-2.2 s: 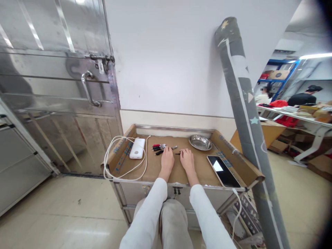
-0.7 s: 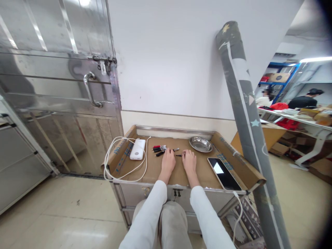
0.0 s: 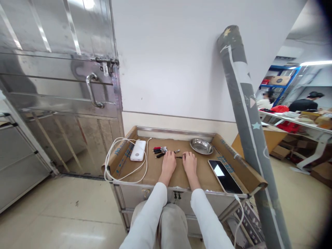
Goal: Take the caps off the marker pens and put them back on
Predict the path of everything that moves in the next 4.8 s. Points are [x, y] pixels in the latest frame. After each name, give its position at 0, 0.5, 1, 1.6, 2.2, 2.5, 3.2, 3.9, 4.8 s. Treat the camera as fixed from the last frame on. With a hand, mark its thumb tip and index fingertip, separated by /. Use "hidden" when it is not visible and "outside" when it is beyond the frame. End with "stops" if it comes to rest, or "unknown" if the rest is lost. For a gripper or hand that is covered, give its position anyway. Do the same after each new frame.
left hand: [173, 157]/[175, 157] [173, 157]/[175, 157] [173, 157]/[175, 157] [172, 157]/[174, 155] [172, 156]/[174, 155] [170, 156]/[170, 152] [168, 155]/[169, 151] [174, 158]/[175, 157] [170, 156]/[172, 155]
right hand: [185, 156]/[184, 155] [184, 157]/[182, 156] [184, 157]/[181, 156] [184, 157]/[181, 155] [183, 157]/[180, 154] [185, 157]/[184, 154] [196, 161]/[190, 157] [187, 164]/[186, 164] [181, 159]/[177, 156]

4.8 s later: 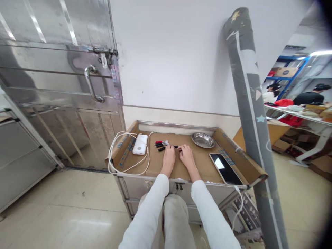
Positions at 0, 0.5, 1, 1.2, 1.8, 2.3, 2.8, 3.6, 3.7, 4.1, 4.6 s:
left hand: [172, 150]/[174, 149] [170, 149]/[172, 147] [171, 148]/[172, 147] [174, 148]/[172, 147] [172, 149]/[171, 147] [168, 149]/[165, 144] [167, 148]/[166, 146] [168, 150]/[167, 145] [168, 150]/[167, 145] [177, 149]/[177, 147] [179, 148]/[178, 143]

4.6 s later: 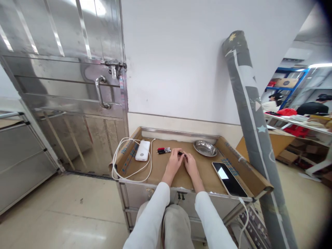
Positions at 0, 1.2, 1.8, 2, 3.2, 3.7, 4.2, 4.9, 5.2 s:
left hand: [182, 155]/[181, 151] [177, 154]/[179, 152] [176, 156]/[178, 157] stops
right hand: [185, 157]/[182, 152] [189, 154]/[187, 152] [186, 155]/[183, 154] [184, 155]/[181, 154] [185, 157]/[181, 155] [185, 157]/[181, 157] [187, 159]/[183, 160] stops

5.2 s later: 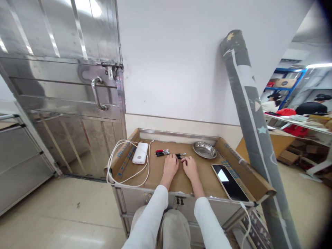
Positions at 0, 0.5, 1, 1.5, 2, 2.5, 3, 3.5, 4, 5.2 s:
black marker pen: [162, 154] [162, 154] [163, 157] [181, 157] [179, 155] [180, 155] [179, 154] [182, 160] stops
left hand: [176, 159]/[176, 160] [169, 159]/[168, 151] [168, 158]/[168, 155] [180, 158]/[180, 156] [180, 156]/[177, 152] [178, 155]/[176, 150] [176, 154]/[173, 150] [183, 163]/[182, 162] [177, 161]/[177, 160] [177, 160]/[178, 160]
right hand: [186, 162]/[182, 162] [185, 162]/[181, 162] [186, 162]/[181, 160] [185, 160]/[180, 152] [184, 158]/[181, 154] [183, 158]/[180, 154] [183, 157]/[181, 157] [188, 156]/[185, 154] [186, 157]/[183, 154] [184, 160]/[180, 159]

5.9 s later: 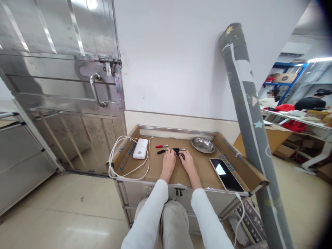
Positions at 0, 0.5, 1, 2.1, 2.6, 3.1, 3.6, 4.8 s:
black marker pen: [162, 151] [163, 152] [163, 152] [179, 150] [178, 150] [179, 152] [178, 156] [179, 157]
left hand: [174, 155]/[175, 155] [165, 154]/[165, 151] [165, 154]/[165, 152] [179, 152]/[178, 146] [173, 149]/[174, 145] [174, 151]/[175, 149] [174, 157]/[177, 158] [173, 157]/[175, 158]

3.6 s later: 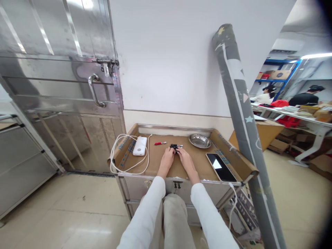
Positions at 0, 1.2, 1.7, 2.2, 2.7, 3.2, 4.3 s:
red marker pen: [161, 143] [161, 143] [161, 143] [161, 143] [162, 145] [162, 145] [173, 148]
left hand: [172, 153]/[175, 153] [171, 152]/[173, 153] [169, 150]/[169, 150] [161, 149]/[161, 144] [162, 147]/[163, 143] [162, 146]/[162, 147] [167, 145]/[168, 143]

